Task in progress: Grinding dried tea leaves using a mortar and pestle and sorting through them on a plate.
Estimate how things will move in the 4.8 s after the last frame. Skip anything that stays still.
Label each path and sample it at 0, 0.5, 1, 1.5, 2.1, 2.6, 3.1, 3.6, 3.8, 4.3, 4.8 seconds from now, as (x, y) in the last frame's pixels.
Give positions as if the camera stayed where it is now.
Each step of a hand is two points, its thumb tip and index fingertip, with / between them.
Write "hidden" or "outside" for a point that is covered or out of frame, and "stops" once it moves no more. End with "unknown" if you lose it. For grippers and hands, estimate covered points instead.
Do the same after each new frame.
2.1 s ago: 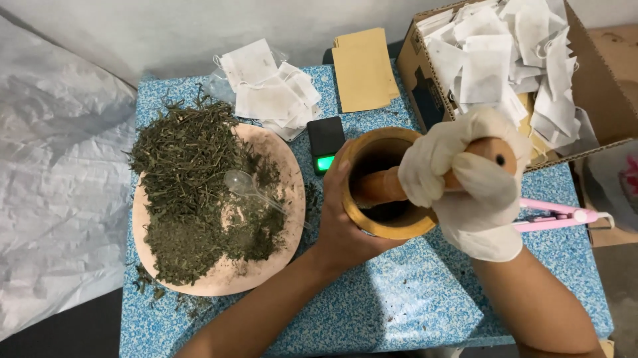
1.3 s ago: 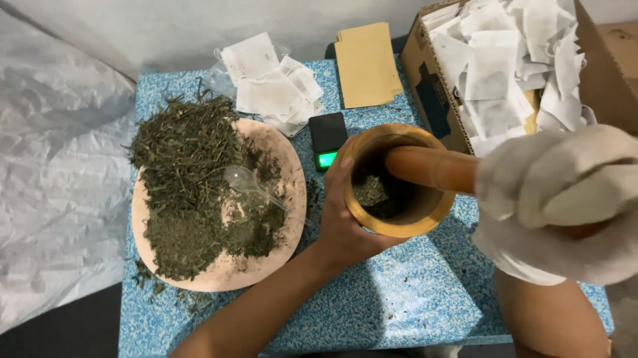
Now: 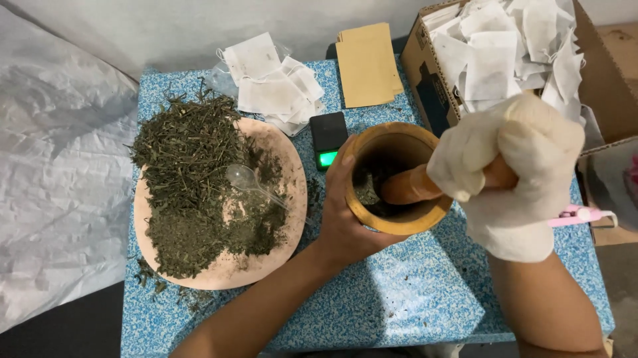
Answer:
wooden pestle: (441, 179) (431, 197) (432, 201) (446, 177) (441, 175) (441, 169) (452, 173) (459, 180) (442, 175) (443, 178) (439, 182)
right hand: (466, 182)/(499, 159) (535, 198)/(523, 193) (524, 211)/(571, 191) (490, 210)/(512, 197) (510, 150)/(482, 190) (545, 189)/(565, 166) (477, 168)/(499, 184) (533, 168)/(500, 192) (470, 154)/(484, 156) (461, 171)/(466, 136) (537, 191)/(537, 160)

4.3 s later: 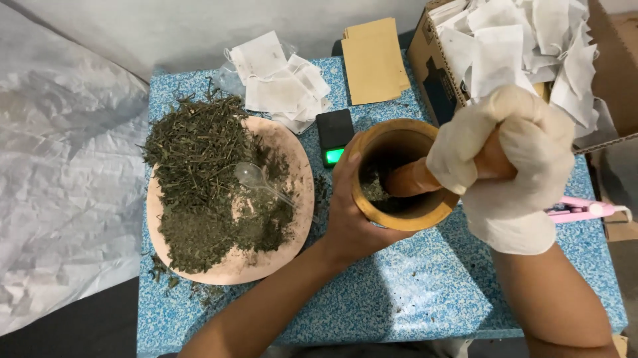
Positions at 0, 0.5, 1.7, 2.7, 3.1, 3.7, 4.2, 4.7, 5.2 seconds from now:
wooden pestle: (447, 169) (445, 173) (433, 187) (453, 171) (431, 168) (443, 173) (438, 168) (439, 185) (450, 184)
right hand: (465, 162)/(470, 126) (545, 181)/(544, 150) (460, 178)/(451, 189) (476, 149)/(473, 145) (490, 95)/(465, 140) (494, 110)/(465, 127) (481, 137)/(466, 159) (470, 171)/(491, 154) (458, 163)/(493, 181)

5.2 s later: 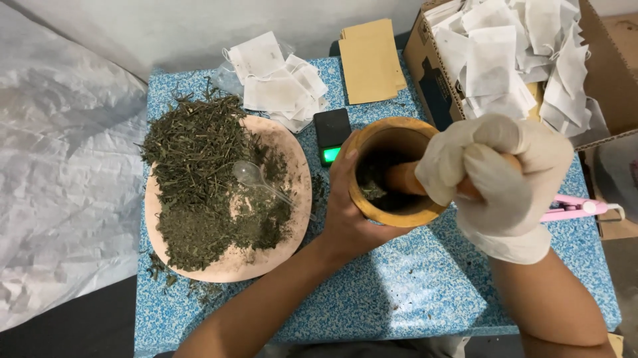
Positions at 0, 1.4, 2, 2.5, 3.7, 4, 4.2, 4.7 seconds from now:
wooden pestle: (445, 179) (434, 176) (433, 187) (458, 177) (436, 162) (425, 158) (420, 167) (431, 156)
right hand: (452, 159)/(487, 176) (451, 155)/(457, 167) (439, 220)/(484, 138) (467, 221)/(497, 212) (463, 152)/(467, 166) (443, 158)/(441, 147) (387, 190)/(409, 134) (393, 164)/(403, 144)

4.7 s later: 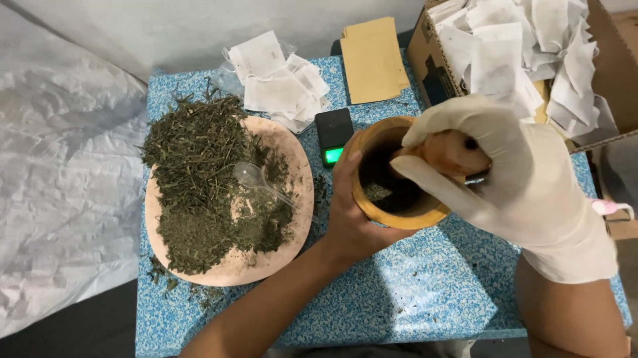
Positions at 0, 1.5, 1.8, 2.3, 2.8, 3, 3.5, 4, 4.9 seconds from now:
wooden pestle: (441, 156) (450, 167) (432, 159) (426, 161) (441, 154) (465, 161) (445, 165) (426, 170) (447, 148)
right hand: (402, 164)/(412, 144) (417, 147)/(434, 133) (396, 157)/(399, 141) (388, 169)/(395, 141) (402, 158)/(430, 121) (423, 165)/(463, 126) (409, 155)/(433, 130) (402, 149)/(404, 144) (411, 142)/(447, 108)

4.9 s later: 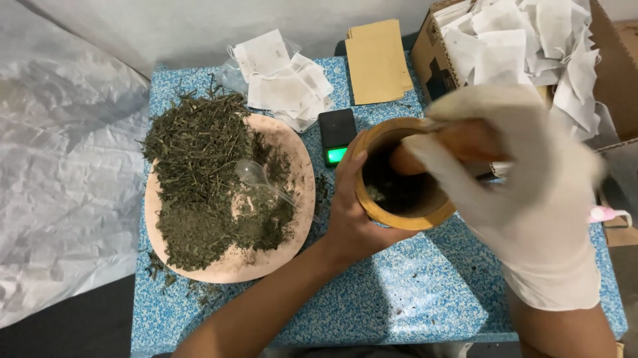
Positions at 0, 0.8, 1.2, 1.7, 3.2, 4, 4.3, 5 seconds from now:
wooden pestle: (452, 147) (436, 176) (450, 145) (468, 159) (462, 161) (449, 160) (431, 153) (480, 155)
right hand: (416, 141)/(453, 107) (394, 182)/(409, 145) (415, 152)/(459, 106) (435, 173)/(461, 125) (418, 146)/(448, 121) (403, 150)/(436, 120) (391, 145)/(417, 122) (438, 133)/(467, 124)

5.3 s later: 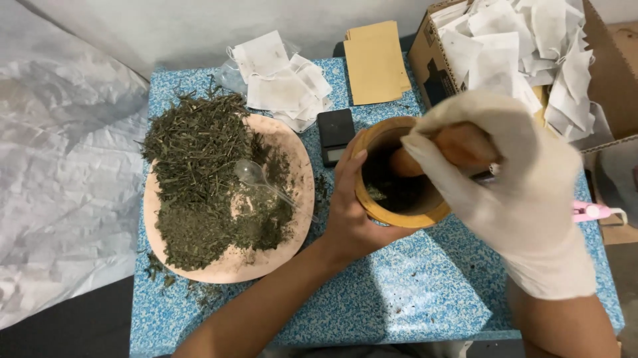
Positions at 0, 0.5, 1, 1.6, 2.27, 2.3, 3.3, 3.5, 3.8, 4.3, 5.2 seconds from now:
wooden pestle: (447, 151) (463, 159) (472, 190) (460, 147) (445, 161) (451, 161) (450, 171) (452, 159) (430, 157) (429, 156) (445, 140)
right hand: (412, 139)/(431, 120) (434, 144)/(451, 129) (443, 167)/(454, 155) (440, 114)/(459, 124) (416, 153)/(423, 128) (418, 149)/(430, 125) (434, 144)/(433, 144) (423, 130)/(439, 118) (396, 145)/(406, 130) (394, 145)/(408, 127) (419, 108)/(454, 88)

